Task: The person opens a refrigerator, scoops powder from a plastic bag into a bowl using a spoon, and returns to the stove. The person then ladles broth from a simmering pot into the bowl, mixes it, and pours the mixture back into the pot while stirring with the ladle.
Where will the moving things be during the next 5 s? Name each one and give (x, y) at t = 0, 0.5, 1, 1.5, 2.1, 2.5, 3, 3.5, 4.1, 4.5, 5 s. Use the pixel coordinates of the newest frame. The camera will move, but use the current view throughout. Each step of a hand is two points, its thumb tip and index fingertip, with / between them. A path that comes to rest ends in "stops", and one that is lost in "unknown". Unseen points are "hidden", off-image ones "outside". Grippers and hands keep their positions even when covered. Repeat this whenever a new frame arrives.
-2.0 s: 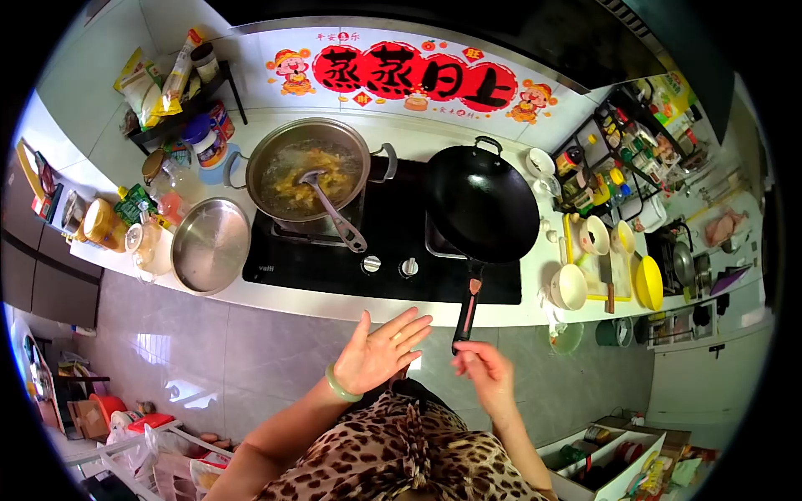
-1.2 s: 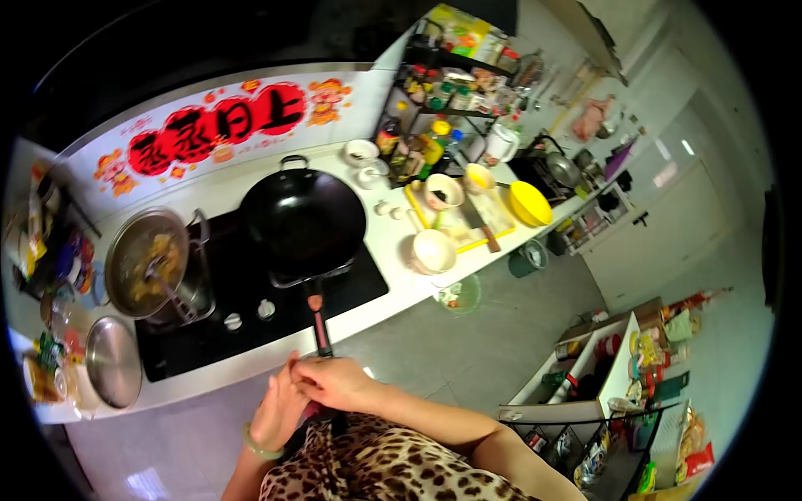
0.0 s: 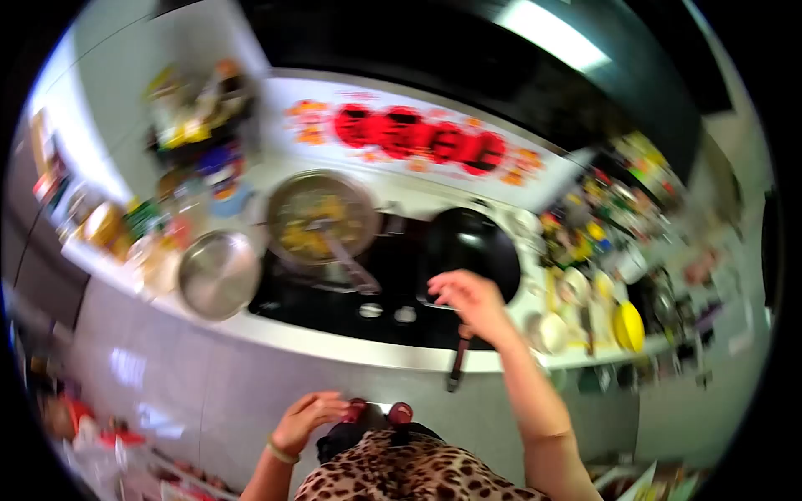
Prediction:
cream bowl with pink rim: (550, 333) (550, 333) (550, 333) (550, 333) (552, 335) (548, 337) (530, 312) (536, 319) (546, 380) (530, 406) (473, 446)
left hand: (322, 400)/(336, 397) (453, 427)/(444, 433) (540, 420)/(541, 413) (565, 388)/(562, 385) (555, 350)/(550, 352) (552, 353)/(545, 349) (538, 331)/(535, 328) (542, 339)/(542, 337) (544, 405)/(539, 400) (539, 427)/(522, 420) (477, 464)/(455, 459)
right hand: (444, 292)/(435, 283) (529, 423)/(523, 419) (583, 424)/(579, 421) (588, 411)/(584, 408) (595, 362)/(590, 360) (597, 348)/(593, 346) (602, 347)/(597, 347) (599, 353)/(594, 353) (565, 383)/(555, 379) (545, 406)/(535, 398) (498, 441)/(483, 434)

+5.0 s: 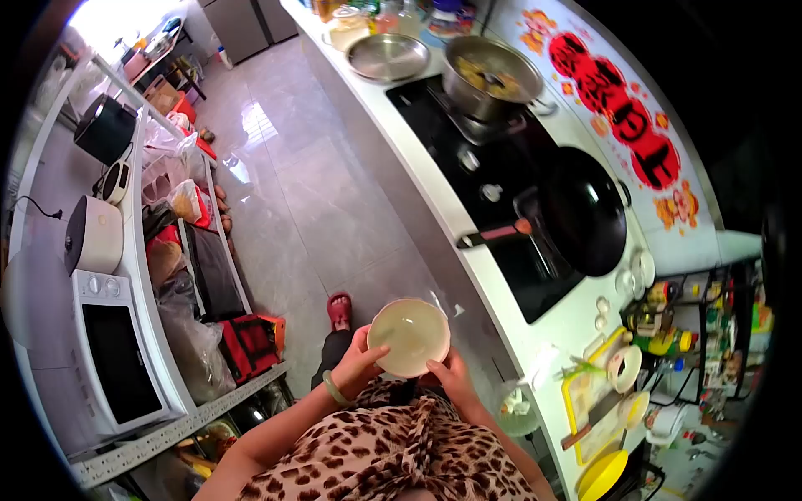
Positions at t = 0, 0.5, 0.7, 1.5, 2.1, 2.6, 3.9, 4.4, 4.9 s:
cream bowl with pink rim: (409, 337) (230, 189) (205, 147) (153, 85) (182, 26) (179, 27) outside (187, 9) (182, 15)
left hand: (387, 347)/(382, 326) (215, 202)/(227, 198) (196, 162)/(204, 159) (151, 93)/(154, 97) (178, 32)/(180, 35) (177, 31)/(178, 36) (193, 2)/(193, 6) (188, 11)/(188, 16) (185, 14)/(182, 21)
right hand: (428, 362)/(428, 346) (279, 211)/(282, 209) (284, 157)/(285, 160) (220, 40)/(221, 44) (238, 7)/(238, 8) outside outside outside outside

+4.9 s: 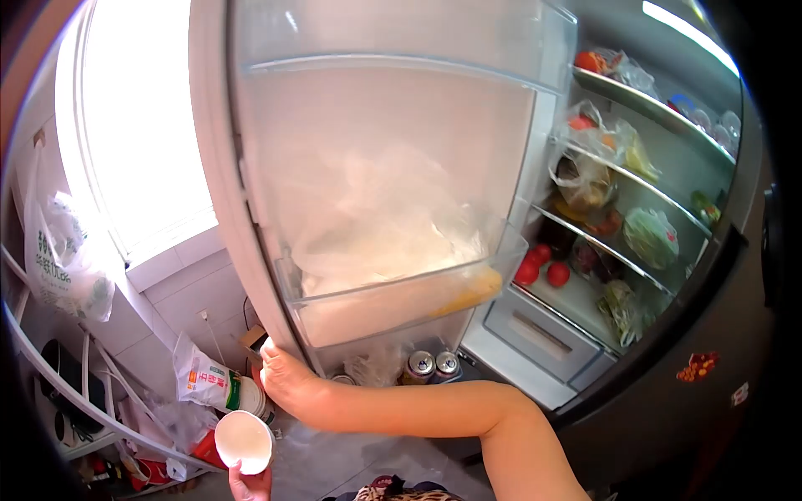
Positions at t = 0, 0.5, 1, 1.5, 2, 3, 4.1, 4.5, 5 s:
cream bowl with pink rim: (243, 442) (252, 452) (293, 456) (308, 451) (305, 458) (218, 459) (243, 467) (249, 463) (262, 458)
gray refrigerator door with red stickers: (382, 175) (383, 137) stops
clear plastic bag of white powder: (382, 257) (382, 257) (376, 238) (394, 220) (402, 223) (462, 251) (470, 263) (506, 294) (483, 273)
left hand: (236, 461)/(240, 447) (250, 472)/(254, 459) (287, 476)/(288, 459) (299, 471)/(298, 452) (297, 479)/(298, 463) (217, 479)/(225, 470) (238, 484)/(246, 473) (240, 478)/(248, 467) (243, 477)/(250, 464)
right hand: (287, 380)/(282, 366) (421, 197)/(416, 181) (417, 166)/(423, 163) (549, 118)/(542, 125) (600, 154)/(587, 147) (393, 251)/(376, 239) (473, 298)/(448, 270) (490, 264)/(464, 239) (514, 255)/(495, 228)

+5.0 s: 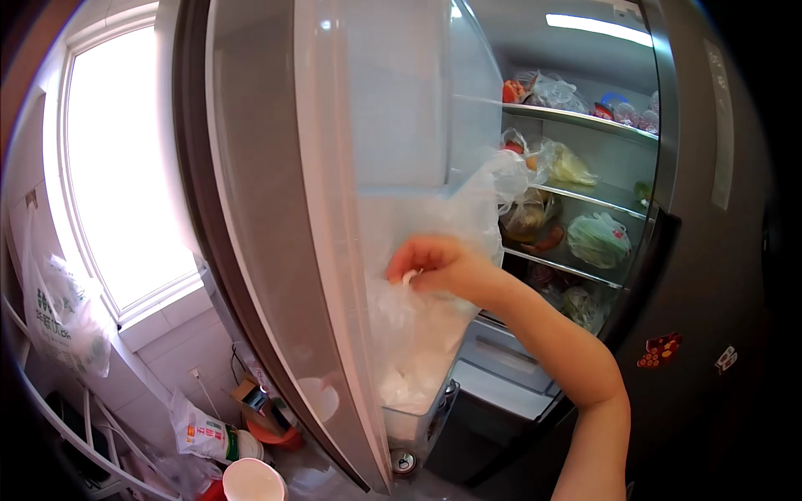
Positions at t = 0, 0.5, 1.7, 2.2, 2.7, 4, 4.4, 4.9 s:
cream bowl with pink rim: (254, 482) (264, 489) (479, 393) (484, 377) stops
clear plastic bag of white powder: (424, 307) (515, 199) (342, 260) (342, 260) (342, 260) (329, 262) (316, 264) (310, 262)
left hand: outside/(248, 494) outside/(259, 493) (466, 406)/(462, 398) (476, 385)/(469, 385) (430, 403)/(432, 385) (275, 257)/(269, 210) (237, 256)/(234, 251) (219, 255)/(216, 250)
right hand: (416, 290)/(395, 272) (390, 269)/(385, 260) (550, 357)/(550, 356) (538, 358)/(537, 359) (485, 316)/(489, 320) (349, 202)/(345, 191) (335, 201)/(316, 199) (322, 219)/(301, 222)

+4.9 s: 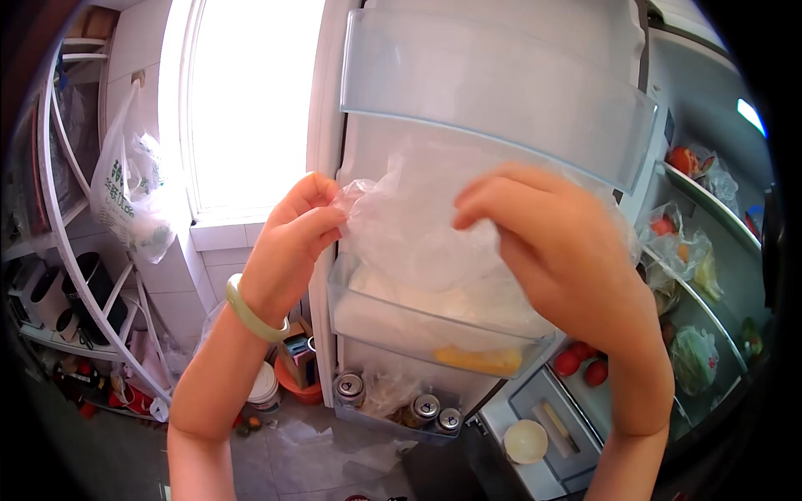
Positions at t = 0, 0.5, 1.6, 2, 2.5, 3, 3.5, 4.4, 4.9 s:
clear plastic bag of white powder: (445, 263) (436, 266) (434, 266) (434, 266) (442, 264) (443, 261) (437, 259) (463, 272) (463, 272)
small metal spoon: hidden hidden hidden hidden (431, 226) (451, 218) (454, 242) (468, 225) (503, 237)
left hand: (341, 211)/(339, 203) (343, 210)/(344, 203) (347, 201)/(343, 196) (345, 199)/(347, 195) (347, 191)/(349, 187) (346, 188)/(356, 179) (355, 185)/(355, 182) (363, 253)/(349, 191) (422, 237)/(444, 202)
right hand: (513, 234)/(486, 226) (461, 262)/(463, 266) (465, 262)/(463, 262) (475, 265)/(467, 259) (429, 233)/(425, 238) (463, 217)/(462, 229) (453, 236)/(458, 245) (517, 211)/(511, 227) (566, 225)/(557, 240)

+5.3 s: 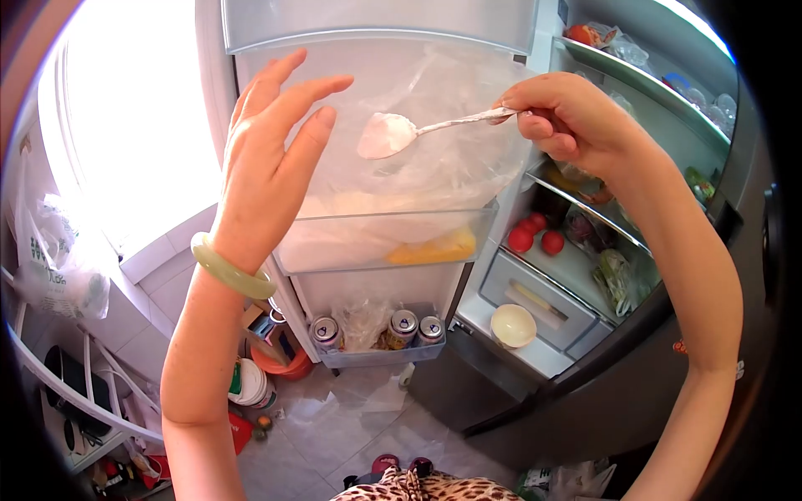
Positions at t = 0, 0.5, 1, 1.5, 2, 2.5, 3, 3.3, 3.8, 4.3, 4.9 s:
clear plastic bag of white powder: (388, 175) (388, 175) (388, 175) (388, 175) (388, 175) (388, 175) (378, 165) (361, 173) (364, 172) (370, 170) (388, 172)
small metal spoon: (436, 127) (515, 252) (549, 304) (540, 316) (531, 323) (607, 217) (390, 127) (380, 163) (384, 148) (396, 133) (464, 143)
left hand: (324, 114)/(338, 86) (313, 114)/(326, 90) (310, 106)/(317, 76) (310, 106)/(321, 80) (297, 75)/(302, 70) (304, 107)/(315, 86) (297, 114)/(297, 104) (289, 116)/(287, 105) (285, 116)/(290, 104) (308, 95)/(313, 88) (323, 88)/(322, 86)
right hand: (511, 97)/(500, 118) (595, 231)/(582, 249) (592, 303)/(585, 310) (561, 317)/(555, 325) (540, 329)/(541, 326) (654, 236)/(642, 232) (444, 95)/(434, 111) (371, 150)/(377, 162) (393, 134)/(385, 146) (441, 104)/(434, 117) (528, 117)/(520, 130)

